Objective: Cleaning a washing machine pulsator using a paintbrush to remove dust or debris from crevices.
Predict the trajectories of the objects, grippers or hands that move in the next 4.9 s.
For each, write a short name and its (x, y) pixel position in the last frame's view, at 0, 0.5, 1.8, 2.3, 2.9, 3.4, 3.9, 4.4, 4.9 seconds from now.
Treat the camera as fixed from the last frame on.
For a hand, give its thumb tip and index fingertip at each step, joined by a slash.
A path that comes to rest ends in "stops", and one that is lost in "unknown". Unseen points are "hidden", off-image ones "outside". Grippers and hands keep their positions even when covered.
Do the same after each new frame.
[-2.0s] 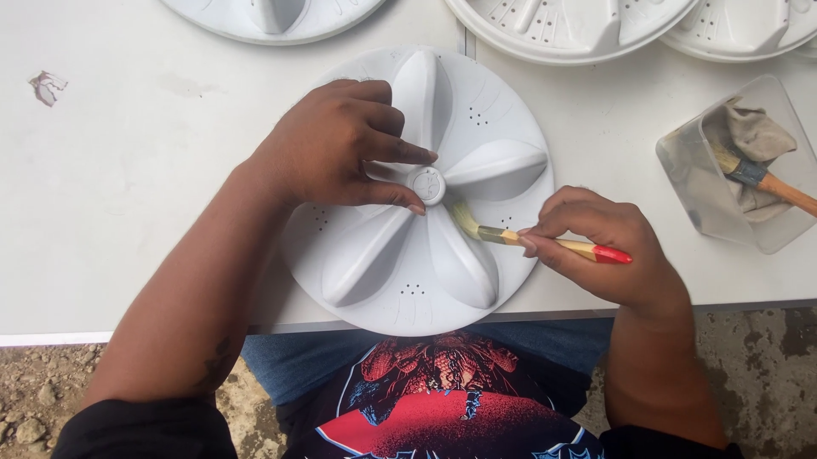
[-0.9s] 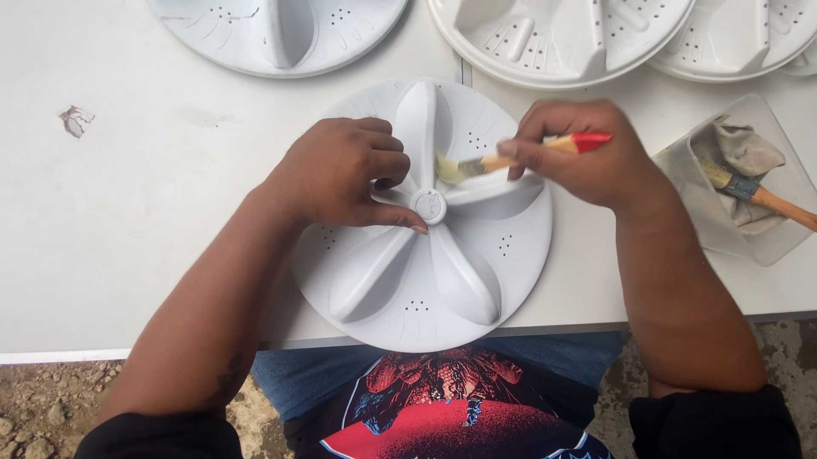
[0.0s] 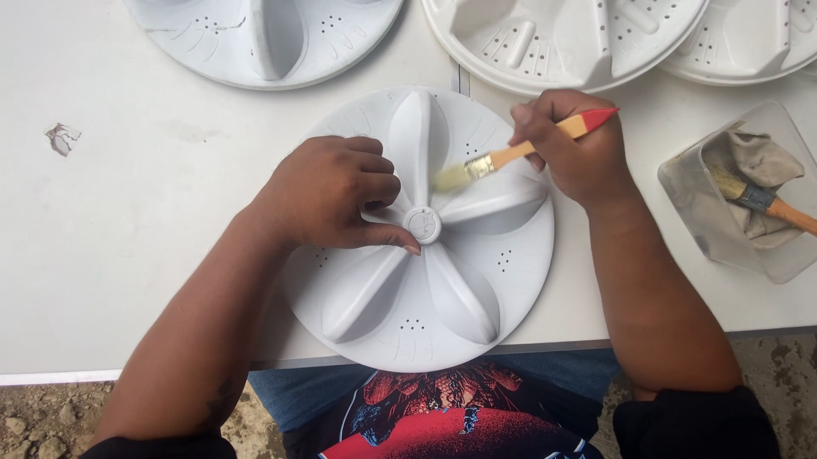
red-tipped paintbrush with shiny ferrule: (526, 148) (546, 124) (533, 89) (511, 121) (487, 100) (415, 88) (415, 96) (414, 100) (410, 101)
left hand: (418, 249)/(363, 209) (418, 248)/(363, 210) (419, 247)/(362, 214) (421, 247)/(365, 213) (427, 249)/(379, 214) (424, 250)/(378, 214) (424, 250)/(378, 214) (419, 249)/(364, 216) (421, 250)/(365, 218)
right hand: (514, 115)/(522, 147) (550, 88)/(561, 130) (521, 74)/(528, 98) (500, 95)/(496, 114) (467, 86)/(480, 103) (392, 82)/(431, 107) (393, 87)/(428, 113) (389, 85)/(435, 110) (386, 83)/(426, 102)

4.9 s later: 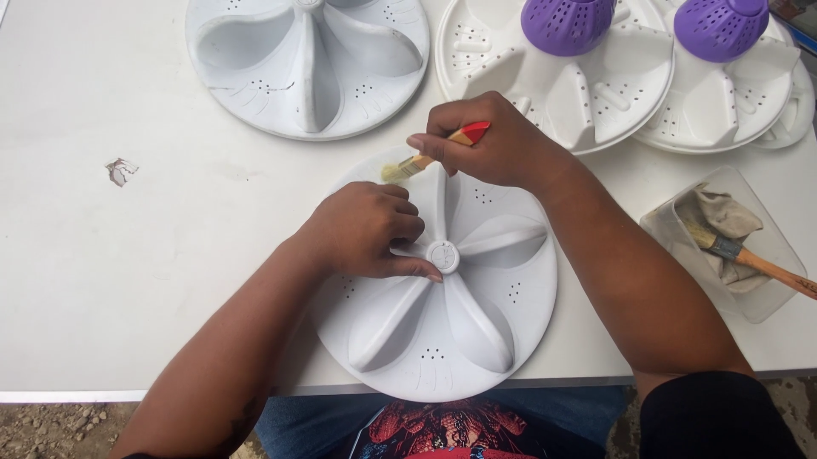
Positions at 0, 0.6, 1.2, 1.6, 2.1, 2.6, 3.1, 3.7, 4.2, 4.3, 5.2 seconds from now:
red-tipped paintbrush with shiny ferrule: (435, 152) (442, 134) (442, 155) (445, 131) (441, 140) (472, 185) (560, 176) (549, 184) (544, 216) (559, 191) (561, 280)
right hand: (416, 136)/(448, 153) (424, 129)/(461, 143) (423, 143)/(455, 161) (422, 136)/(454, 149) (417, 153)/(453, 162) (448, 184)/(489, 199) (551, 158)/(565, 189) (526, 188)/(541, 212) (539, 184)/(538, 210) (546, 175)/(544, 203) (549, 267)/(557, 285)

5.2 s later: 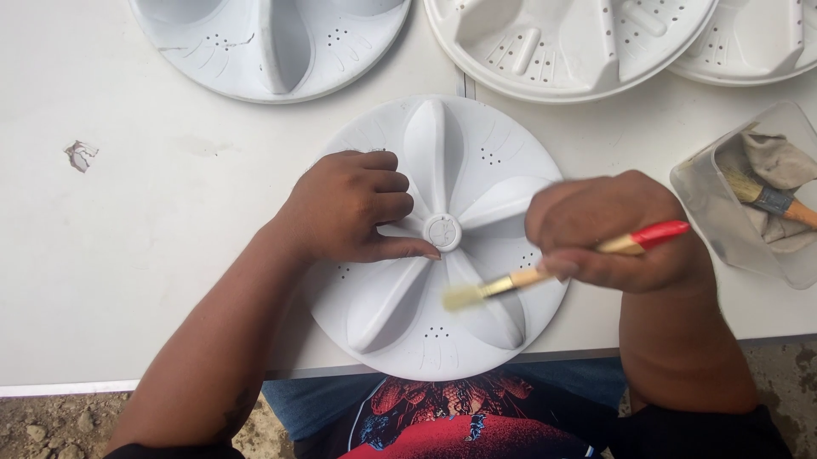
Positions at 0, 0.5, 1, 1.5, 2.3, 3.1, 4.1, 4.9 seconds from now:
pale grey five-vane pulsator: (437, 237) (437, 245) (429, 253) (431, 250) (432, 250) (435, 245) (434, 248) (429, 250)
red-tipped paintbrush with shiny ferrule: (564, 265) (538, 209) (554, 253) (546, 163) (540, 156) (507, 118) (439, 103) (518, 108)
left hand: (440, 252)/(378, 220) (437, 257)/(376, 224) (436, 257)/(377, 226) (437, 259)/(377, 225) (437, 259)/(376, 225) (439, 252)/(391, 224) (439, 257)/(390, 225) (417, 228)/(377, 214)
right hand: (549, 251)/(560, 269) (534, 192)/(554, 223) (549, 220)/(549, 242) (523, 162)/(545, 194) (527, 151)/(538, 173) (503, 103)/(510, 121) (432, 96)/(455, 107) (488, 95)/(518, 116)

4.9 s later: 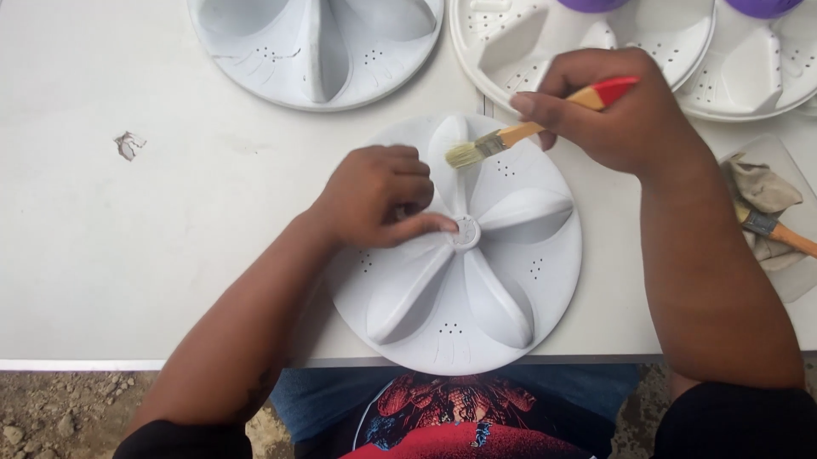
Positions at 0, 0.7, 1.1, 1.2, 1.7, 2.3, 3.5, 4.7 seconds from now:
red-tipped paintbrush with shiny ferrule: (543, 122) (527, 356) (414, 327) (439, 267) (394, 295) (512, 365) (480, 337) (452, 387)
left hand: (448, 222)/(409, 210) (416, 161)/(426, 142) (419, 167)/(428, 149) (417, 169)/(427, 151) (418, 168)/(424, 157) (418, 162)/(423, 156) (417, 167)/(424, 164) (416, 168)/(422, 165)
right hand: (517, 110)/(541, 130) (510, 364)/(522, 360) (389, 304)/(423, 321) (413, 253)/(450, 281) (384, 286)/(410, 299) (496, 335)/(522, 356) (470, 349)/(488, 356) (438, 407)/(460, 395)

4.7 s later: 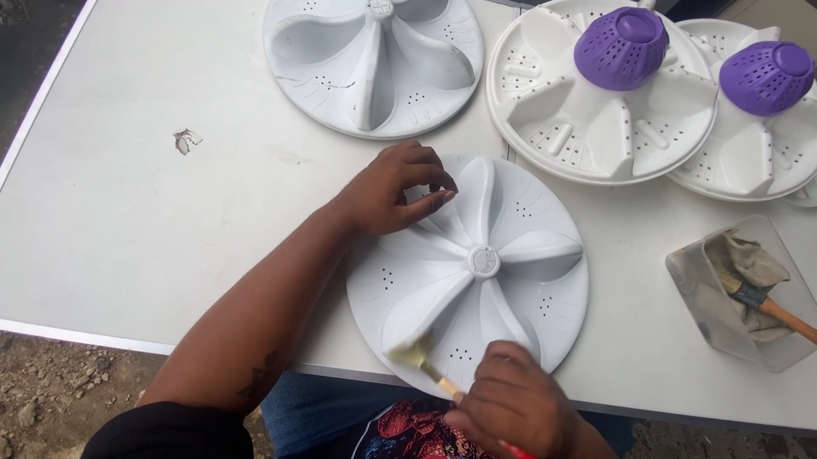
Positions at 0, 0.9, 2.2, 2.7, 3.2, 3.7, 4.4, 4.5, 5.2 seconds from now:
pale grey five-vane pulsator: (467, 275) (469, 276) (471, 266) (471, 266) (467, 267) (466, 267) (517, 282) (523, 293) (559, 218)
red-tipped paintbrush with shiny ferrule: (462, 402) (472, 409) (498, 400) (467, 419) (599, 389) (562, 375) (660, 332) (663, 344) (706, 222)
left hand: (448, 197)/(452, 195) (449, 197)/(452, 196) (452, 193)/(454, 195) (452, 194)/(452, 196) (449, 194)/(447, 196) (451, 189)/(446, 194) (456, 207)/(468, 178) (460, 225)/(477, 188) (466, 201)/(484, 176)
right hand: (447, 418)/(469, 411) (469, 409)/(484, 421) (499, 416)/(505, 405) (459, 417)/(475, 419) (628, 375)/(600, 381) (498, 340)/(515, 314) (596, 310)/(598, 292) (598, 316)/(601, 300) (637, 199)/(631, 197)

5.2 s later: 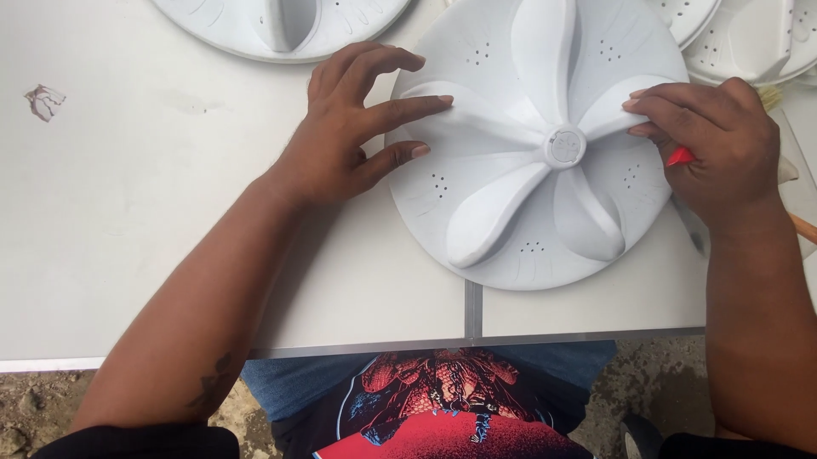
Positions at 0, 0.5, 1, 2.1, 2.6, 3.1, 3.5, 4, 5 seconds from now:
pale grey five-vane pulsator: (543, 140) (542, 135) (552, 139) (559, 145) (587, 153) (587, 153) (587, 153) (580, 152) (577, 157)
red-tipped paintbrush with shiny ferrule: (723, 128) (690, 276) (609, 314) (570, 264) (561, 248) (569, 243) (587, 240) (518, 211) (562, 238)
left hand: (426, 141)/(445, 104) (427, 123)/(442, 102) (442, 114)/(458, 102) (485, 98)/(499, 95) outside unknown
right hand: (638, 106)/(631, 105) (764, 340)/(716, 235) (662, 395)/(630, 304) (542, 282)/(551, 254) (541, 248)/(535, 244) (538, 256)/(550, 238) (559, 231)/(567, 218) (495, 223)/(505, 199) (526, 254)/(543, 235)

